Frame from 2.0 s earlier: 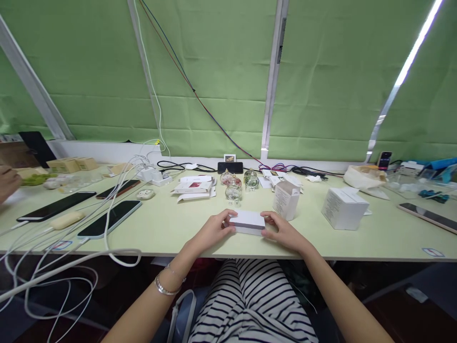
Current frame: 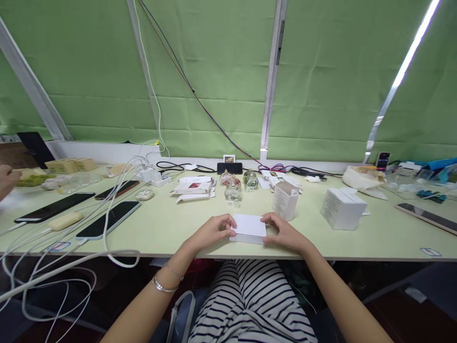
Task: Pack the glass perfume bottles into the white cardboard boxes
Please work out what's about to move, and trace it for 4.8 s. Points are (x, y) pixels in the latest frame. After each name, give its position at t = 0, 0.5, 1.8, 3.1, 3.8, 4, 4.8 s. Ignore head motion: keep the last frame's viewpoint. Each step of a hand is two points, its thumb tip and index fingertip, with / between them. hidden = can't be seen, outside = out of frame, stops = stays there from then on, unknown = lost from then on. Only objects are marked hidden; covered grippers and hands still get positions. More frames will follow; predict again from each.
left hand: (236, 233)/(235, 230) (236, 237)/(234, 236) (236, 236)/(233, 234) (232, 230)/(234, 220) (234, 236)/(236, 229) (234, 236)/(237, 229) (236, 234)/(235, 233)
right hand: (263, 240)/(262, 223) (263, 244)/(261, 223) (262, 245)/(260, 222) (261, 235)/(259, 218) (263, 233)/(260, 218) (262, 231)/(260, 219) (265, 241)/(260, 222)

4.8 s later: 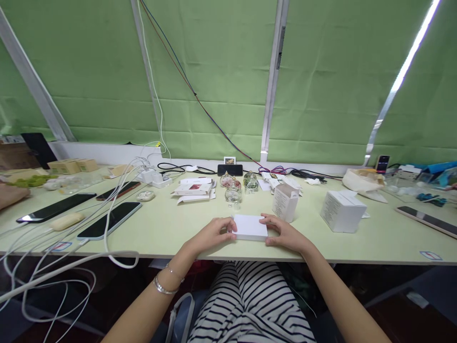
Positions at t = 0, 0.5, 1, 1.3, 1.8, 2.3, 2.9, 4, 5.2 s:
white cardboard insert sleeve: (251, 228) (251, 228) (251, 229) (248, 214) (231, 216) (236, 219) (230, 217) (226, 214) (232, 213)
white printed perfume box: (285, 203) (285, 203) (285, 203) (285, 203) (285, 203) (283, 200) (265, 215) (254, 219) (254, 224)
left hand: (236, 236)/(235, 234) (235, 236)/(235, 235) (236, 236)/(237, 232) (237, 225)/(225, 197) (248, 239)/(246, 224) (252, 245)/(247, 231) (247, 240)/(246, 221) (246, 229)/(238, 213) (247, 233)/(240, 210)
right hand: (265, 243)/(260, 224) (264, 245)/(260, 225) (262, 245)/(259, 223) (259, 231)/(261, 213) (265, 221)/(274, 201) (282, 213)/(293, 202) (277, 223)/(272, 211) (267, 230)/(259, 220) (264, 236)/(257, 224)

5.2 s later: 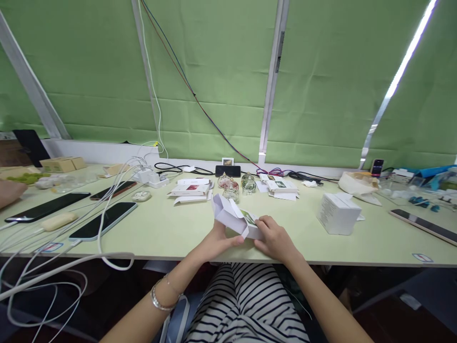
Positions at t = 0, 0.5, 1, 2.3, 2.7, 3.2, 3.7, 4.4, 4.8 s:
white cardboard insert sleeve: (229, 214) (238, 221) hidden hidden hidden hidden hidden hidden hidden
white printed perfume box: (251, 226) (252, 227) (260, 207) (299, 201) stops
clear glass perfume bottle: (231, 193) (231, 193) (231, 193) (231, 193) (229, 197) (251, 220) (248, 223) stops
left hand: (244, 234)/(238, 212) (245, 235)/(235, 207) (232, 225)/(230, 207) (221, 191)/(221, 178) (227, 196)/(228, 189) (250, 217)/(255, 208) (240, 208)/(243, 199) (248, 210)/(251, 203) (240, 211)/(247, 203)
right hand: (261, 237)/(254, 226) (259, 239)/(253, 224) (265, 222)/(269, 219) (295, 211)/(315, 202) (295, 211)/(313, 201) (265, 222)/(262, 212) (261, 227)/(259, 211) (260, 225)/(255, 216) (259, 225)/(254, 213)

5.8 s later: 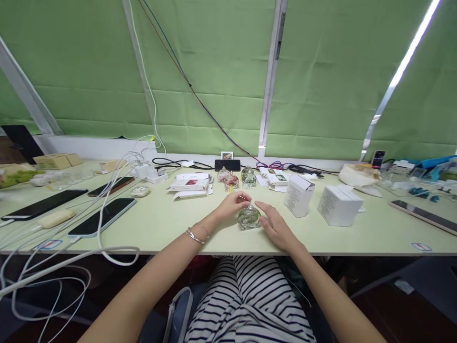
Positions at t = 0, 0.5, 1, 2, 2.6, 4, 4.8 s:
left hand: (252, 204)/(250, 200) (255, 208)/(256, 203) (253, 203)/(262, 205) (257, 224)/(261, 214) (256, 221)/(256, 219) stops
right hand: (261, 217)/(255, 203) (259, 218)/(253, 203) (264, 214)/(258, 208) (256, 206)/(252, 202) (253, 207)/(248, 203) stops

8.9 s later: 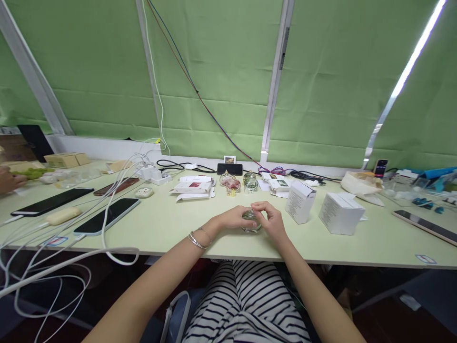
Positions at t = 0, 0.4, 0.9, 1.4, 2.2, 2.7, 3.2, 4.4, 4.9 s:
left hand: (258, 226)/(258, 223) (258, 226)/(257, 224) (258, 225)/(257, 223) (257, 226)/(257, 224) (258, 226)/(258, 224) (258, 226)/(258, 223) (259, 226)/(254, 224) (249, 202)/(253, 203) (245, 216)/(254, 211)
right hand: (256, 211)/(253, 211) (257, 211)/(253, 210) (257, 212)/(254, 212) (255, 212)/(254, 214) (255, 212)/(250, 207) (257, 210)/(253, 209) (271, 210)/(266, 197) (261, 223)/(255, 220) (262, 223)/(254, 212)

